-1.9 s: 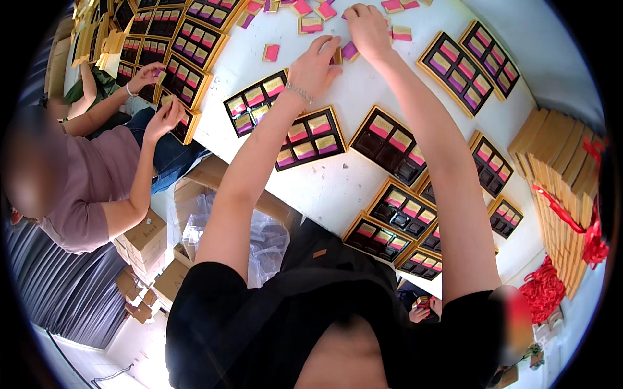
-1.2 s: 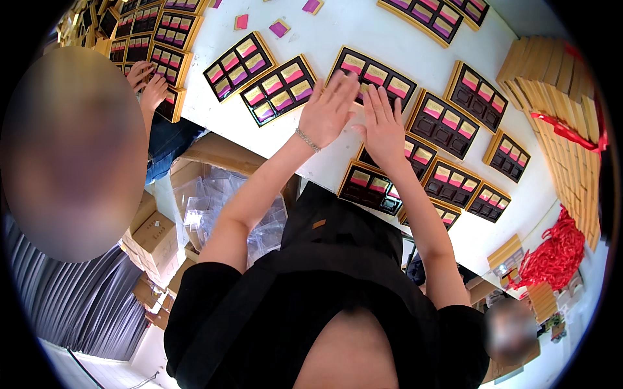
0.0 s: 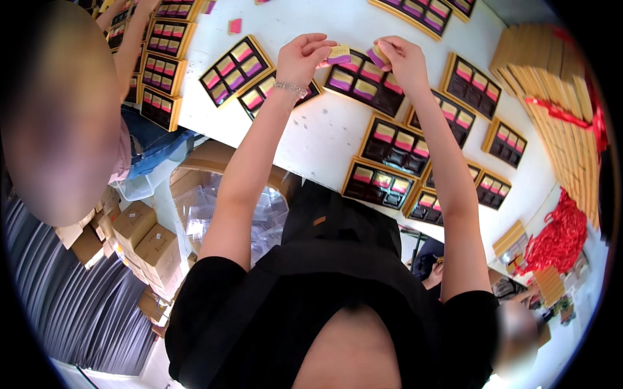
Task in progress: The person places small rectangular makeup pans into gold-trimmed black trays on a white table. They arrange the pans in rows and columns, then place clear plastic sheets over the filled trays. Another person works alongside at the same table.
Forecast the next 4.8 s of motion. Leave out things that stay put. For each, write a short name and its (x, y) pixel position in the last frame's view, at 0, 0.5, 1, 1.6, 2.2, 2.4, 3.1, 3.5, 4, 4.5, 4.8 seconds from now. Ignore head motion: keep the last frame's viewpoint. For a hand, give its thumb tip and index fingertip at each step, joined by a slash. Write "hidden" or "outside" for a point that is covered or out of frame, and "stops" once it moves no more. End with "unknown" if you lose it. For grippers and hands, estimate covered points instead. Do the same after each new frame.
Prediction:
gold-trimmed black tray: (365, 83) (365, 83) (365, 83) (369, 80) (346, 23) stops
gold-trimmed black tray: (395, 148) (395, 148) (395, 148) (394, 140) (375, 121) (360, 109) (368, 69) (368, 69) (368, 69) (369, 69) (367, 90)
purple and gold makeup pan: (339, 54) (363, 155) hidden hidden hidden hidden (345, 90) stops
purple and gold makeup pan: (378, 55) (386, 94) (387, 95) (372, 30) stops
purple and gold makeup pan: hidden hidden hidden hidden hidden hidden hidden (338, 35) (372, 76) (370, 91) (368, 100)
purple and gold makeup pan: hidden hidden hidden hidden hidden hidden hidden (389, 34) (397, 78) (394, 93) (392, 103)
left hand: (328, 48)/(326, 38) (356, 147)/(357, 135) (381, 177)/(388, 151) (371, 171)/(384, 144) (346, 153)/(360, 125) (341, 147)/(345, 116) outside (330, 42)/(334, 25) (364, 83)/(368, 71) (369, 106)/(375, 79) (350, 80)/(350, 48)
right hand: (380, 45)/(374, 46) (387, 87)/(383, 82) (382, 122)/(388, 98) (398, 110)/(399, 90) (365, 61)/(366, 37) (377, 60)/(382, 33) outside (394, 37)/(388, 25) (399, 76)/(403, 72) (381, 112)/(389, 84) (376, 50)/(373, 31)

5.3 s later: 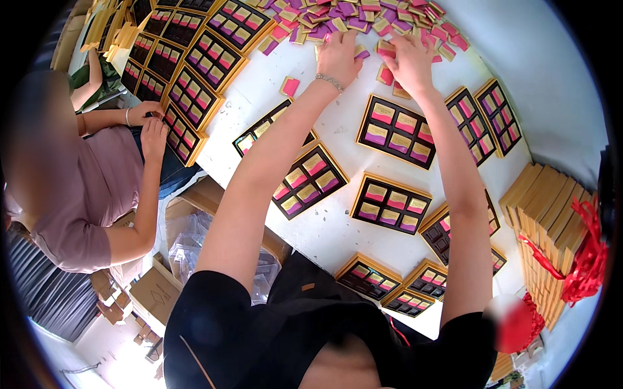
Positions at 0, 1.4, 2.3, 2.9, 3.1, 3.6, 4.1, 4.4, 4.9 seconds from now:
gold-trimmed black tray: (368, 277) (369, 272) (359, 258) (359, 256) (359, 260) (360, 260) (361, 255) (360, 255) (326, 228)
purple and gold makeup pan: (360, 53) hidden hidden (341, 265) (287, 234) stops
purple and gold makeup pan: hidden (391, 251) (355, 268) (351, 270) hidden hidden hidden hidden hidden
left hand: (361, 57)/(356, 35) (340, 279)/(356, 275) (333, 270)/(345, 262) (333, 274)/(341, 264) (344, 288)/(351, 283) (359, 268)/(358, 263) (355, 276)/(361, 256) (359, 274)/(367, 246) (331, 248)/(328, 213)
right hand: (387, 54)/(392, 30) (400, 263)/(404, 256) (361, 277)/(359, 271) (352, 274)/(356, 269) (355, 277)/(352, 277) (375, 272)/(378, 267) (367, 280)/(362, 266) (369, 266)/(380, 253) (373, 234)/(383, 219)

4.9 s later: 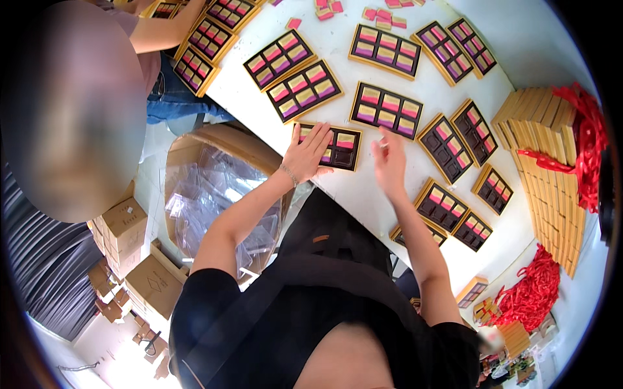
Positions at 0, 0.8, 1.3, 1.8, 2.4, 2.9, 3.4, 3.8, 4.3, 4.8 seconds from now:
gold-trimmed black tray: (327, 147) (314, 126) stops
gold-trimmed black tray: (445, 148) (445, 148) (445, 148) (445, 148) (445, 148) (445, 148) (445, 148) (435, 152) (429, 152) (429, 152)
purple and gold makeup pan: hidden hidden hidden hidden (395, 37) (429, 145) (426, 145) (423, 145) stops
purple and gold makeup pan: hidden hidden hidden hidden (460, 74) (446, 162) (441, 156) (438, 157) stops
left hand: (334, 171)/(329, 133) (350, 7)/outside (340, 4)/outside (323, 2)/(322, 3) (396, 35)/(398, 31) (431, 146)/(434, 143) (410, 158)/(429, 146) (404, 166)/(421, 156) (336, 15)/(344, 6) (346, 0)/outside
right hand: (374, 142)/(381, 128) outside outside (349, 4)/outside (456, 68)/(456, 64) (447, 165)/(454, 162) (413, 164)/(438, 156) (410, 172)/(430, 159) (391, 7)/outside (377, 2)/outside

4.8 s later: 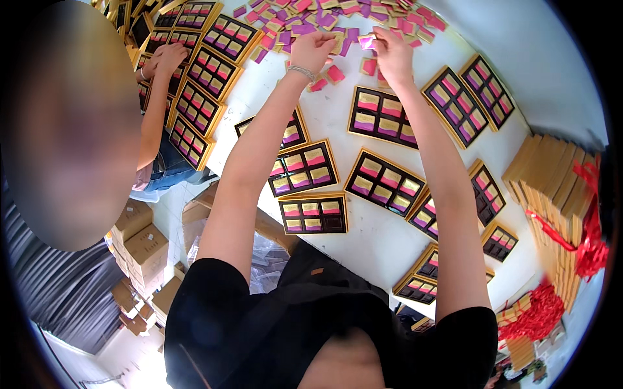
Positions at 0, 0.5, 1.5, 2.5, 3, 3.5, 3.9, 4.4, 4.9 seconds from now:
purple and gold makeup pan: (336, 43) (481, 186) hidden hidden hidden (472, 194) stops
purple and gold makeup pan: (368, 42) (498, 207) hidden hidden hidden (478, 207) stops
purple and gold makeup pan: hidden hidden hidden hidden (362, 51) (467, 168) (449, 232) hidden hidden
purple and gold makeup pan: hidden hidden hidden (372, 54) (410, 51) (495, 224) (484, 215) stops
left hand: (338, 46)/(335, 37) (477, 174)/(481, 168) (449, 209)/(468, 185) (348, 69)/(344, 42) (359, 59)/(361, 49) (459, 156)/(462, 147) (442, 226)/(447, 221) (425, 231)/(445, 228) (370, 125)/(374, 102)
right hand: (374, 43)/(373, 31) (497, 207)/(498, 203) (471, 210)/(476, 201) (375, 56)/(371, 45) (421, 57)/(410, 44) (496, 217)/(498, 207) (479, 224)/(484, 210) (468, 223)/(481, 212) (425, 234)/(449, 217)

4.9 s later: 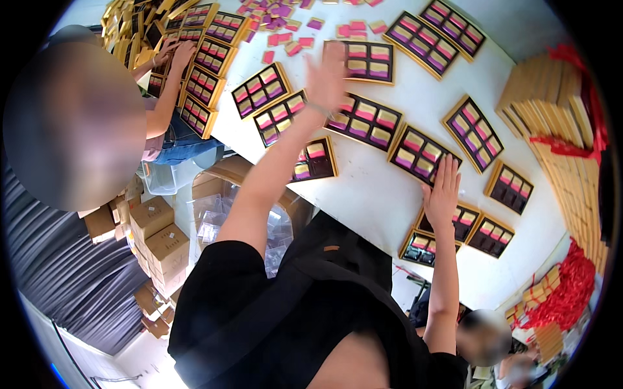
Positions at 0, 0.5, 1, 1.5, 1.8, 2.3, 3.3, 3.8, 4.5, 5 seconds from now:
purple and gold makeup pan: hidden hidden hidden (480, 152) (502, 196) (504, 190) hidden hidden hidden hidden
purple and gold makeup pan: hidden hidden hidden (515, 194) (504, 188) stops
left hand: (342, 75)/(341, 55) (291, 20)/(283, 11) (300, 10)/(299, 8) (462, 135)/(470, 133) (488, 179)/(487, 174) (492, 176)/(498, 167) (474, 182)/(489, 175) (366, 45)/(359, 20) outside (317, 11)/outside
right hand: (423, 182)/(445, 158) (329, 42)/(323, 33) (323, 39)/(316, 27) (517, 197)/(521, 192) (508, 191)/(513, 193) (522, 196)/(525, 189) (484, 197)/(500, 183) (490, 180)/(509, 164) outside outside

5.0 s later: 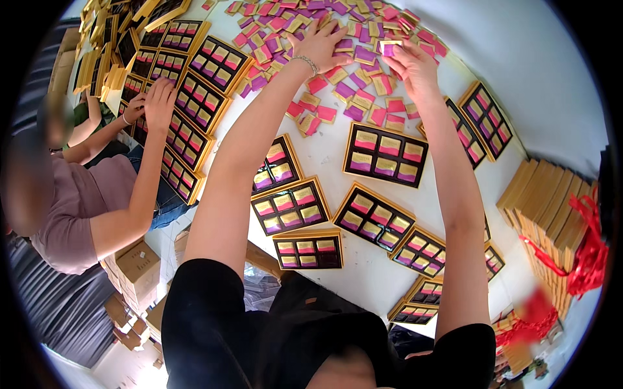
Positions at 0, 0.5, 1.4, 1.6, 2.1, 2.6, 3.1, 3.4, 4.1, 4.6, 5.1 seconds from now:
purple and gold makeup pan: hidden (384, 139) (420, 296) (420, 288) hidden hidden hidden hidden hidden hidden hidden
purple and gold makeup pan: (390, 48) (467, 180) (432, 299) (432, 299) hidden hidden hidden hidden hidden hidden hidden
purple and gold makeup pan: hidden hidden hidden hidden hidden (370, 59) (388, 97) (470, 232) (461, 295) (456, 298) (440, 294)
small bunch of purple and gold makeup pans: hidden hidden hidden hidden hidden hidden hidden hidden (443, 303) (442, 289) (432, 293)
left hand: (349, 59)/(347, 31) (384, 152)/(389, 136) (412, 300)/(419, 296) (407, 300)/(417, 292) (384, 229)/(393, 214) (349, 67)/(339, 45) (351, 77)/(351, 69) (319, 58)/(316, 49) (448, 301)/(450, 296) (442, 292)/(441, 284) (439, 293)/(439, 287)
right hand: (397, 48)/(393, 42) (471, 187)/(469, 170) (428, 308)/(435, 303) (422, 301)/(432, 294) (438, 295)/(445, 288) (362, 79)/(364, 73) (394, 96)/(392, 83) (477, 238)/(477, 224) (464, 295)/(464, 292) (453, 302)/(452, 298) (444, 297)/(450, 289)

